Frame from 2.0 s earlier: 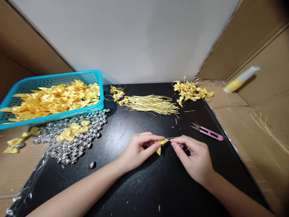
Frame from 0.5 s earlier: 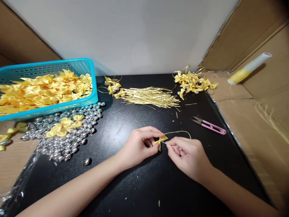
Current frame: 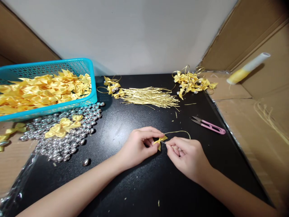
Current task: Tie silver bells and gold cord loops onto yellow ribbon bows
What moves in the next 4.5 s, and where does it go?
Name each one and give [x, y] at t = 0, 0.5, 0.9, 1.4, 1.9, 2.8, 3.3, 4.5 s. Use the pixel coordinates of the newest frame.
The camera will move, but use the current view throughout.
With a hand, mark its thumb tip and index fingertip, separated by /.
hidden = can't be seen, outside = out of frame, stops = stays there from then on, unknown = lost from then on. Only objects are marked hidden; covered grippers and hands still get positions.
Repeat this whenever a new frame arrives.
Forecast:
yellow ribbon bow: [160, 142] [160, 142] [160, 141] [162, 143] [162, 145] [162, 148] [162, 149] [164, 143]
left hand: [158, 145]/[166, 139] [160, 144]/[167, 139] [159, 144]/[167, 139] [160, 147]/[169, 142] [161, 148]/[172, 143] [162, 152]/[172, 147] [162, 152]/[173, 145] [165, 146]/[170, 142]
right hand: [171, 144]/[167, 151] [170, 144]/[168, 152] [170, 144]/[167, 153] [171, 146]/[173, 158] [170, 147]/[173, 161] [171, 146]/[165, 151] [169, 148]/[165, 154] [174, 147]/[165, 147]

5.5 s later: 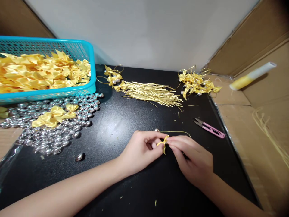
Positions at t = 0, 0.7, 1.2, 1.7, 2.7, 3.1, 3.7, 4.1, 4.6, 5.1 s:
yellow ribbon bow: [164, 142] [164, 142] [164, 142] [164, 142] [165, 142] [165, 143] [174, 152] [173, 145] [158, 130] [158, 134]
gold cord: [178, 131] [179, 132] [179, 132] [179, 132] [177, 132] [172, 132] [166, 137] [162, 128] [155, 115] [163, 112]
left hand: [166, 145]/[171, 139] [166, 145]/[171, 139] [166, 145]/[171, 139] [166, 146]/[171, 139] [165, 145]/[170, 139] [165, 146]/[171, 142] [171, 164]/[177, 156] [171, 159]/[174, 149] [149, 132]/[155, 128] [152, 134]/[156, 131]
right hand: [175, 145]/[165, 145] [175, 146]/[166, 146] [173, 146]/[165, 145] [174, 147]/[165, 146] [173, 146]/[169, 148] [168, 144]/[168, 148] [175, 148]/[169, 150] [170, 136]/[169, 138] [157, 91]/[159, 86] [188, 54]/[190, 56]

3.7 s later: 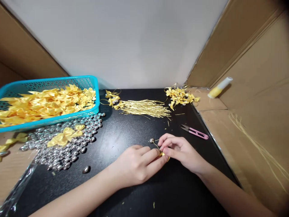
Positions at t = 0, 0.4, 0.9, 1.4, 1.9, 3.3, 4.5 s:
yellow ribbon bow: [163, 154] [161, 147] [150, 138] [150, 141] [153, 147] [152, 152] [160, 172]
silver bell: [152, 140] [152, 140] [153, 142] [152, 142] hidden hidden [159, 167]
gold cord: [156, 142] [151, 135] [145, 125] [149, 123] [159, 122] [183, 112] [173, 129]
sewing needle: hidden hidden hidden hidden [182, 71] [243, 54] [200, 78]
left hand: [160, 162]/[166, 157] [159, 157]/[162, 150] [143, 140]/[147, 136] [145, 141]/[149, 138] [148, 148]/[152, 145] [149, 154]/[155, 154] [168, 185]/[165, 176]
right hand: [162, 149]/[160, 153] [155, 139]/[157, 142] [144, 109]/[145, 106] [156, 89]/[159, 88] [175, 78]/[176, 79] [230, 59]/[230, 58] [191, 81]/[195, 80]

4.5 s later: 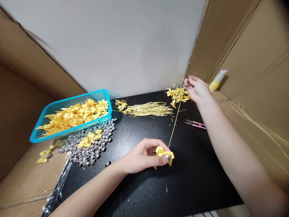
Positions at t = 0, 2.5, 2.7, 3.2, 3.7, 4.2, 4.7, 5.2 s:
yellow ribbon bow: [165, 154] [167, 153] [161, 144] [160, 143] stops
silver bell: [168, 157] hidden hidden [160, 147] hidden hidden hidden [159, 145]
gold cord: [175, 122] [177, 124] [171, 124] [169, 119] [166, 120] stops
left hand: [172, 163]/[171, 158] [173, 156]/[168, 147] [168, 147]/[162, 139] [167, 146]/[161, 136] [168, 145]/[162, 136] [164, 141]/[161, 136] [165, 144]/[160, 141] [158, 135]/[158, 133]
right hand: [187, 79]/[190, 77] [186, 80]/[187, 84] [175, 105]/[177, 104] [161, 141]/[171, 150] [158, 140]/[173, 139] [161, 135]/[174, 142] [158, 133]/[175, 137] [161, 141]/[167, 143]

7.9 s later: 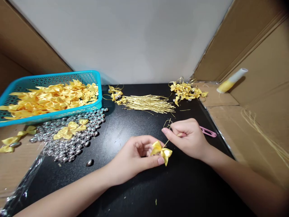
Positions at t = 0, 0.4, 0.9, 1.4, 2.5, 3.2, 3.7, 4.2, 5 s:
yellow ribbon bow: [162, 151] [162, 151] [153, 141] [154, 139] [155, 140] [154, 142] [154, 144] [154, 143] [155, 141]
silver bell: hidden [160, 153] [153, 147] [156, 147] [155, 147] [153, 152] [156, 149] [155, 148] [154, 145]
gold cord: [168, 125] [168, 141] [165, 123] [165, 125] [165, 124] [164, 124] [164, 122] [164, 123] [166, 126]
pink thread snips: [206, 131] [206, 131] [206, 131] [206, 131] [206, 131] [206, 131] [206, 131] [206, 131] [197, 127]
left hand: [168, 161]/[165, 152] [163, 147]/[163, 157] [155, 136]/[156, 144] [153, 137]/[149, 144] [155, 142]/[152, 146] [155, 141]/[154, 139] [160, 149]/[158, 142] [159, 151]/[159, 142] [159, 146]/[157, 139]
right hand: [164, 130]/[188, 140] [163, 128]/[179, 137] [150, 153]/[157, 147] [158, 143]/[159, 146] [162, 139]/[161, 145] [160, 144]/[158, 148] [162, 139]/[161, 145] [162, 142]/[158, 147] [193, 132]/[197, 125]

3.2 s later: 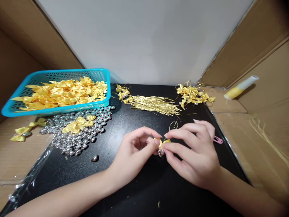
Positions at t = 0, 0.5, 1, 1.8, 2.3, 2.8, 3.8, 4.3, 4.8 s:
silver bell: [161, 153] [164, 150] [163, 149] [161, 146] hidden hidden hidden [161, 151] hidden
pink thread snips: [217, 139] [217, 139] [217, 139] [204, 132] [208, 135] [213, 139] stops
left hand: [163, 142]/[162, 140] [168, 151]/[166, 143] [167, 153]/[168, 143] [166, 148]/[164, 140] [161, 146]/[164, 139] [161, 153]/[167, 146] [165, 153]/[167, 146] [167, 153]/[172, 143] [164, 152]/[164, 131]
right hand: [167, 145]/[166, 149] [170, 141]/[169, 147] [170, 144]/[166, 148] [199, 137]/[204, 130] [189, 126]/[193, 123] [168, 148]/[167, 150] [171, 150]/[171, 152] [169, 140]/[172, 148] [162, 151]/[165, 145]

